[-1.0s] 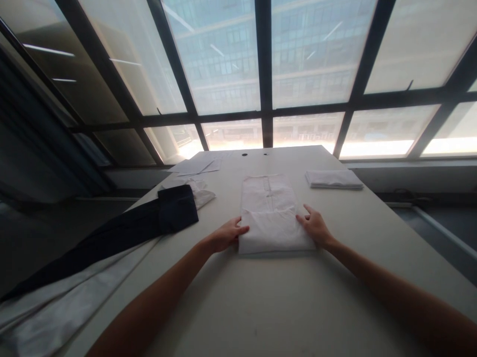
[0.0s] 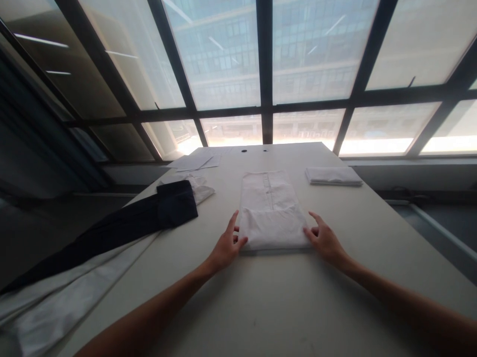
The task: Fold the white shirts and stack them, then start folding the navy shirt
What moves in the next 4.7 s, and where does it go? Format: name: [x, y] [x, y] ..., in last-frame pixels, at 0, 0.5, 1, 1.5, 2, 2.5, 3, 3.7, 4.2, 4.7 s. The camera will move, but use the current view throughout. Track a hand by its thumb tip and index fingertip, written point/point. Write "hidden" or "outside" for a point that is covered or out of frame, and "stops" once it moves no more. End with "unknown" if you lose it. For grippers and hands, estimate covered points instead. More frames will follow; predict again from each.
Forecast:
white button-up shirt: [272, 211] [271, 211] [271, 209] [270, 211] [271, 217] [271, 220] [269, 223] [269, 222] [271, 226] [272, 233]
left hand: [247, 237]/[236, 212] [257, 225]/[262, 212] [275, 230]/[272, 214] [248, 227]/[243, 213] [260, 259]/[264, 237] [236, 254]/[237, 238] [242, 260]/[241, 239] [271, 237]/[269, 220] [246, 194]/[239, 188] [249, 184]/[241, 185]
right hand: [306, 227]/[308, 212] [299, 221]/[293, 212] [279, 224]/[279, 210] [288, 218]/[290, 205] [283, 236]/[276, 219] [284, 238]/[278, 223] [285, 239]/[278, 223] [276, 241]/[269, 225] [292, 190]/[292, 184] unknown

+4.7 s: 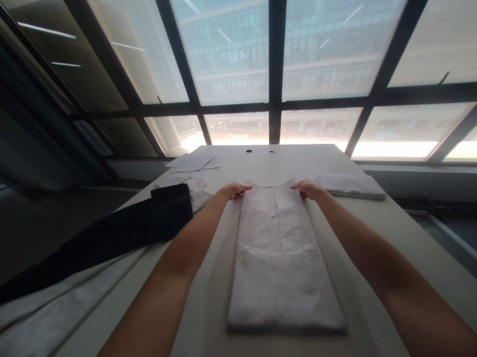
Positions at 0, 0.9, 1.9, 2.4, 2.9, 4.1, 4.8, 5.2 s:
white button-up shirt: [277, 248] [279, 253] [279, 259] stops
left hand: [253, 190]/[245, 190] [243, 198]/[245, 197] [243, 237]/[250, 236] [235, 238]/[251, 237] [296, 222]/[294, 205] [297, 226]/[300, 209] [299, 229]/[300, 211] [293, 222]/[294, 207]

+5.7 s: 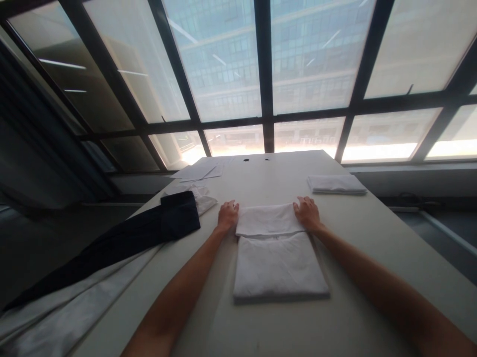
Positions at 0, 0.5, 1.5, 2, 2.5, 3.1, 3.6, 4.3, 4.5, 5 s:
left hand: [239, 204]/[237, 202] [245, 205]/[243, 203] [259, 211]/[262, 202] [256, 217]/[253, 207] [241, 221]/[242, 216] [239, 215]/[241, 207] [273, 218]/[274, 207] [235, 223]/[237, 212] [242, 265]/[248, 237] [233, 304]/[259, 267]
right hand: [294, 204]/[295, 199] [296, 204]/[299, 199] [285, 204]/[282, 197] [285, 212]/[286, 202] [303, 213]/[301, 210] [302, 214]/[302, 218] [277, 214]/[274, 204] [309, 216]/[304, 204] [315, 248]/[304, 231] [326, 297]/[297, 265]

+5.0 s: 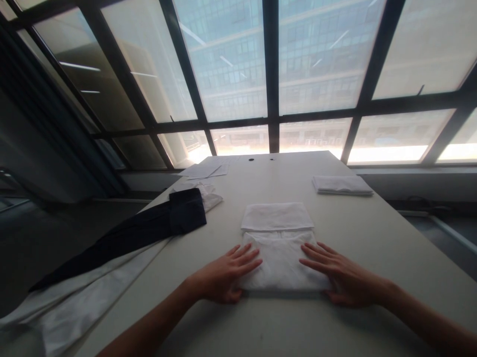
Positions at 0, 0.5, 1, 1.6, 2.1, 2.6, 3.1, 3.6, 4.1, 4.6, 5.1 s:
white button-up shirt: [280, 247] [279, 243] [279, 239] [279, 230] [272, 215] [272, 218] [276, 216] [275, 216] [270, 224] [273, 226] [277, 226]
left hand: [238, 296]/[264, 262] [246, 300]/[265, 260] [253, 260]/[265, 241] [250, 250]/[259, 238] [250, 225]/[248, 234] [247, 223]/[240, 212] [268, 217]/[271, 203] [267, 209]/[267, 201] [253, 216]/[248, 219] [287, 242]/[279, 259] [272, 213]/[272, 205]
right hand: [329, 294]/[301, 262] [330, 266]/[309, 258] [322, 254]/[310, 238] [312, 240]/[300, 231] [297, 214]/[306, 223] [298, 216]/[298, 210] [286, 212]/[280, 199] [285, 209]/[288, 200] [304, 210]/[302, 210] [294, 216]/[294, 208] [275, 228]/[282, 213]

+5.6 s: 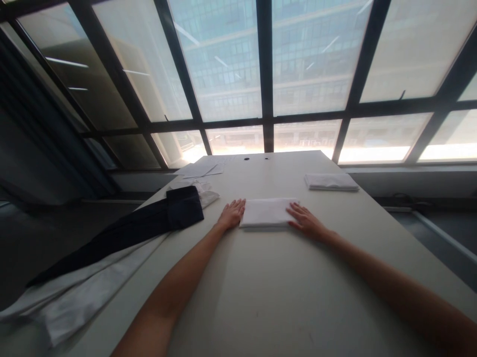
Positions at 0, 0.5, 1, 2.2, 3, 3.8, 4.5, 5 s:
white button-up shirt: [268, 213] [276, 209] [272, 212] [276, 208] [275, 208] [275, 206] [331, 170] [329, 176]
left hand: [243, 207]/[244, 201] [262, 217]/[266, 207] [238, 203]/[241, 203] [256, 216]/[256, 208] [256, 214]/[256, 208] [255, 213]/[256, 207] [312, 172]/[307, 169] [312, 179]/[303, 174]
right hand: [289, 220]/[286, 208] [300, 208]/[294, 201] [306, 200]/[302, 203] [299, 212]/[295, 203] [299, 211]/[294, 203] [300, 211]/[296, 202] [353, 170]/[351, 168] [350, 175]/[353, 170]

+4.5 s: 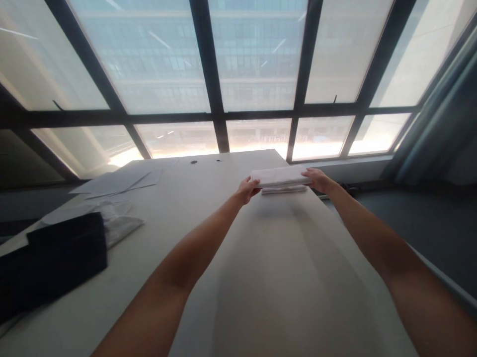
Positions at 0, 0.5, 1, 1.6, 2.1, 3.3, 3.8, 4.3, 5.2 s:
navy shirt: [41, 268] [41, 268] [41, 268] [41, 268] [41, 268] outside outside outside [27, 318]
left hand: [262, 180]/[258, 176] [265, 186]/[257, 179] [247, 193]/[247, 187] [218, 217]/[223, 210] [210, 260]/[219, 248] [65, 265]/[27, 265] [70, 260]/[62, 261] [133, 234]/[131, 222] [198, 261]/[202, 237]
right hand: [301, 174]/[299, 172] [299, 177]/[302, 172] [275, 187]/[277, 180] [237, 216]/[242, 206] [215, 246]/[210, 234] [216, 245]/[211, 236] [215, 244]/[211, 235] [215, 244]/[211, 235] [201, 247]/[197, 231]

